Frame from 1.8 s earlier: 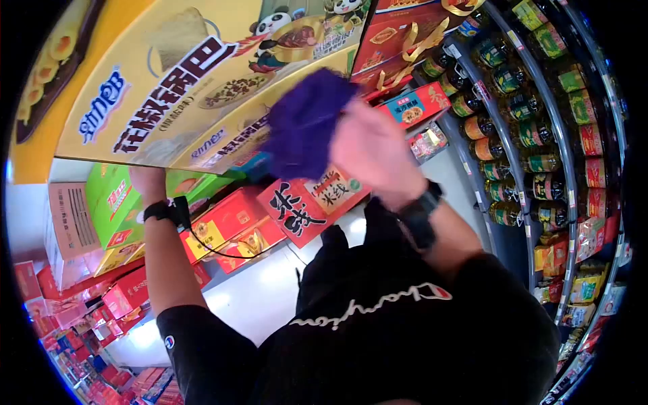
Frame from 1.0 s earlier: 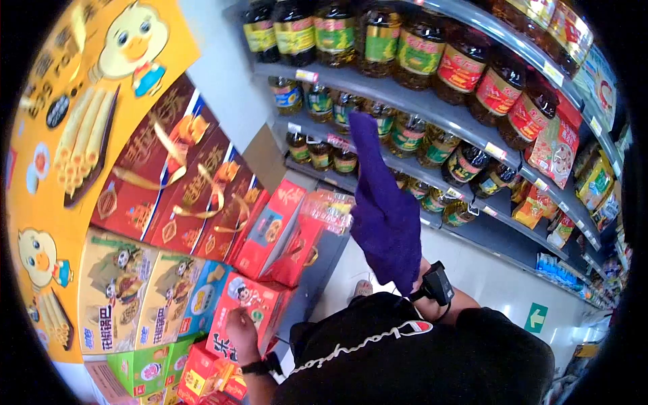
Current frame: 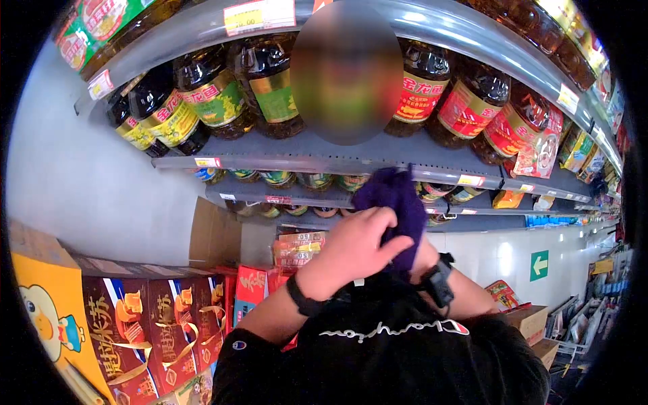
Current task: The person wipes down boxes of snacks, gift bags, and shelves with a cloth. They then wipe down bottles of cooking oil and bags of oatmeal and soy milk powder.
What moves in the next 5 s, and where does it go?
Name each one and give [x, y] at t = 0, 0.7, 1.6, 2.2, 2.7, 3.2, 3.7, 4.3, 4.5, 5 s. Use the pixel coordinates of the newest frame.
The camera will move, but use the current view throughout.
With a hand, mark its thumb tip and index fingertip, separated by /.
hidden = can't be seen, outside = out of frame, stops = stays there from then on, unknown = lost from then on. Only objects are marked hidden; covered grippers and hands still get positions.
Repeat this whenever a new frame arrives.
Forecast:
purple cleaning cloth: [393, 202] [357, 177] [430, 157] [445, 168] [337, 165] [437, 167] [486, 176] [409, 167] [359, 164] [252, 158]
left hand: [395, 229]/[382, 215] [417, 171]/[401, 176] [292, 101]/[288, 97] [305, 161]/[302, 150] [296, 225]/[289, 207] [325, 224]/[319, 206] [375, 176]/[373, 147] [282, 262]/[267, 245] [257, 286]/[243, 275] [257, 301]/[249, 298]
right hand: [387, 207]/[377, 197] [364, 196]/[357, 194] [411, 155]/[399, 147] [425, 160]/[427, 143] [326, 166]/[326, 157] [423, 163]/[420, 153] [475, 167]/[473, 151] [395, 164]/[386, 152] [343, 163]/[331, 150] [235, 157]/[232, 152]

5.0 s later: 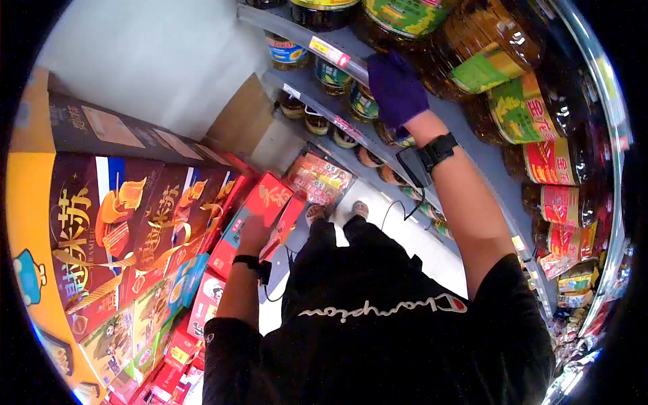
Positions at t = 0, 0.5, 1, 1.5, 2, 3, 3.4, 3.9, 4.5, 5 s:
purple cleaning cloth: [396, 89] [346, 51] [458, 94] hidden hidden hidden hidden hidden hidden hidden
left hand: [270, 222]/[262, 214] [263, 244]/[260, 243] [270, 122]/[266, 103] unknown
right hand: [377, 73]/[373, 64] [326, 46]/[322, 32] [444, 104]/[421, 65] unknown

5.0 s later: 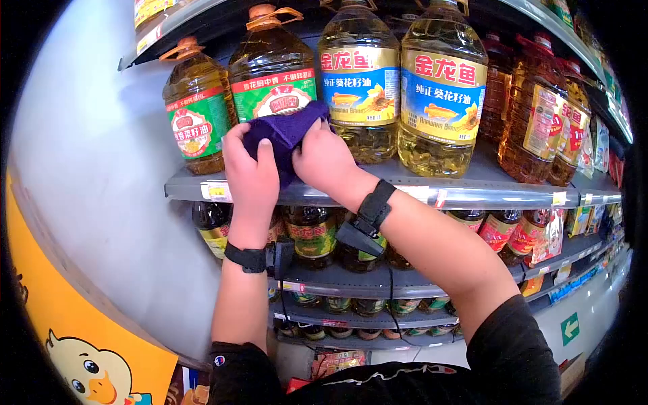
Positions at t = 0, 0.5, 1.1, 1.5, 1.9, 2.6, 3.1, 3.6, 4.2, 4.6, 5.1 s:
purple cleaning cloth: [280, 140] [301, 141] [180, 107] [189, 117] [176, 126] [178, 111] [201, 138] [230, 107] [366, 84] [370, 109] [333, 65]
left hand: [264, 135]/[250, 119] [262, 121]/[236, 106] [222, 169]/[220, 173] [227, 180]/[223, 167] [240, 153]/[240, 136] [241, 160]/[235, 145] [218, 231]/[213, 213] [233, 279]/[235, 261] [349, 135]/[334, 108] [340, 131]/[326, 112] [336, 144]/[331, 124]
right hand: [299, 142]/[310, 119] [294, 138]/[296, 114] [183, 97]/[173, 71] [189, 110]/[208, 80] [174, 116]/[167, 103] [175, 92]/[170, 72] [195, 155]/[188, 145] [233, 101]/[215, 74] [351, 78]/[352, 37] [354, 107]/[380, 66] [327, 74]/[316, 54]

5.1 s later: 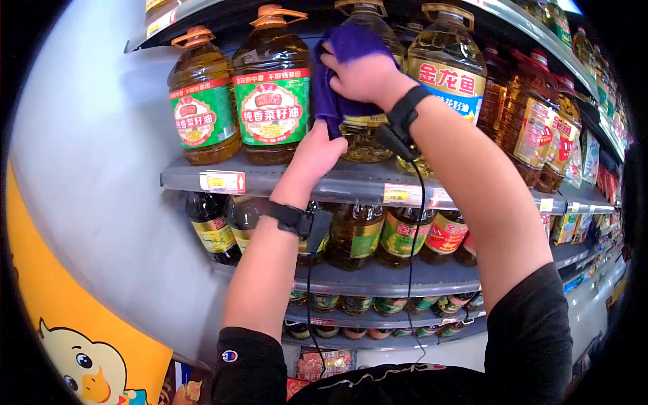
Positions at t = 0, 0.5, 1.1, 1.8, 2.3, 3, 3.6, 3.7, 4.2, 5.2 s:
purple cleaning cloth: [342, 66] [355, 108] [366, 119] [466, 122] [494, 146] [420, 139] [472, 98] [473, 118] [465, 135] [420, 138]
left hand: [339, 142]/[334, 122] [341, 142]/[340, 138] [315, 125]/[322, 129] [447, 117]/[420, 97] [433, 108]/[418, 103] [390, 145]/[387, 125] [418, 126]/[408, 112] [426, 128]/[417, 117] [433, 134]/[417, 129] [400, 195]/[404, 182]
right hand: [336, 74]/[327, 54] [348, 117]/[342, 104] [365, 133]/[351, 119] [452, 115]/[484, 84] [472, 140]/[471, 128] [438, 137]/[434, 122] [476, 84]/[488, 58] [471, 102]/[495, 83] [441, 118]/[449, 106] [425, 149]/[427, 143]

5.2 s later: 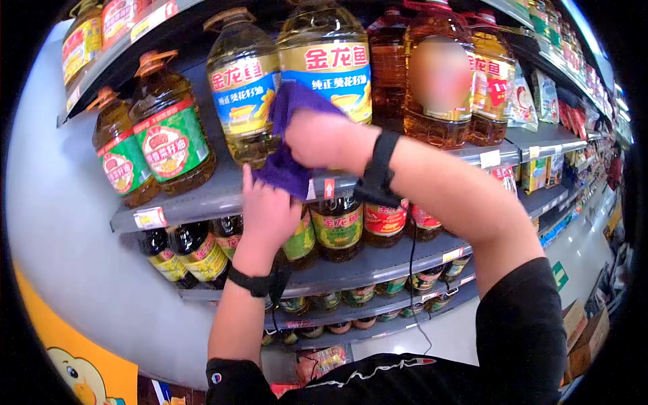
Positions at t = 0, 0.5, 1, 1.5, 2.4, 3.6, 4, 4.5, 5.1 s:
purple cleaning cloth: [296, 132] [317, 73] [357, 121] [524, 139] [452, 88] [460, 118] [454, 66] [457, 95] [469, 150]
left hand: [291, 194]/[294, 179] [306, 189]/[294, 167] [314, 183]/[300, 167] [408, 93]/[403, 92] [439, 111]/[425, 98] [415, 119]/[408, 109] [426, 135]/[406, 106] [426, 143]/[407, 104] [428, 142]/[414, 103]
right hand: [303, 141]/[307, 134] [320, 30]/[311, 5] [359, 80]/[341, 81] [525, 156]/[520, 135] [453, 71]/[448, 52] [460, 124]/[451, 101] [465, 46]/[465, 25] [469, 81]/[476, 57] [480, 120]/[467, 123]

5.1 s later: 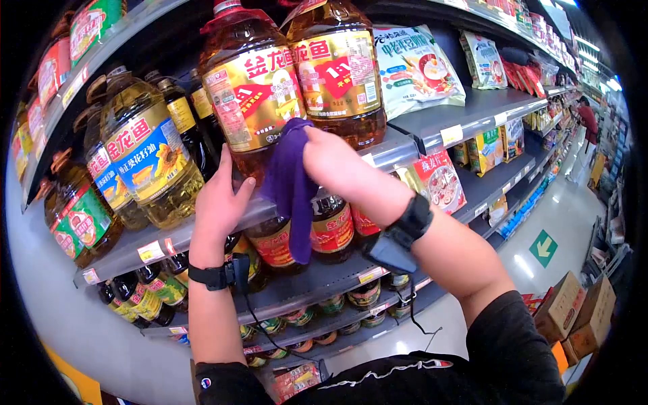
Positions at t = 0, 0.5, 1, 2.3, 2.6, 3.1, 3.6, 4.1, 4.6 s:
purple cleaning cloth: [291, 177] [339, 85] [353, 75] [374, 74] [375, 80] [356, 81] [326, 93] [318, 108] [321, 83]
left hand: [251, 178]/[227, 140] [249, 179]/[225, 142] [342, 138]/[320, 108] [364, 113]/[337, 84] [352, 127]/[331, 103] [347, 145]/[326, 114] [342, 169]/[339, 155] [229, 188]/[229, 195] [229, 189]/[229, 198]
right hand: [295, 135]/[289, 141] [326, 54]/[333, 21] [339, 81]/[337, 45] [376, 44]/[377, 16] [374, 82]/[366, 48] [359, 86]/[336, 73] [336, 125]/[334, 121] [320, 88]/[318, 85] [336, 113]/[334, 111]

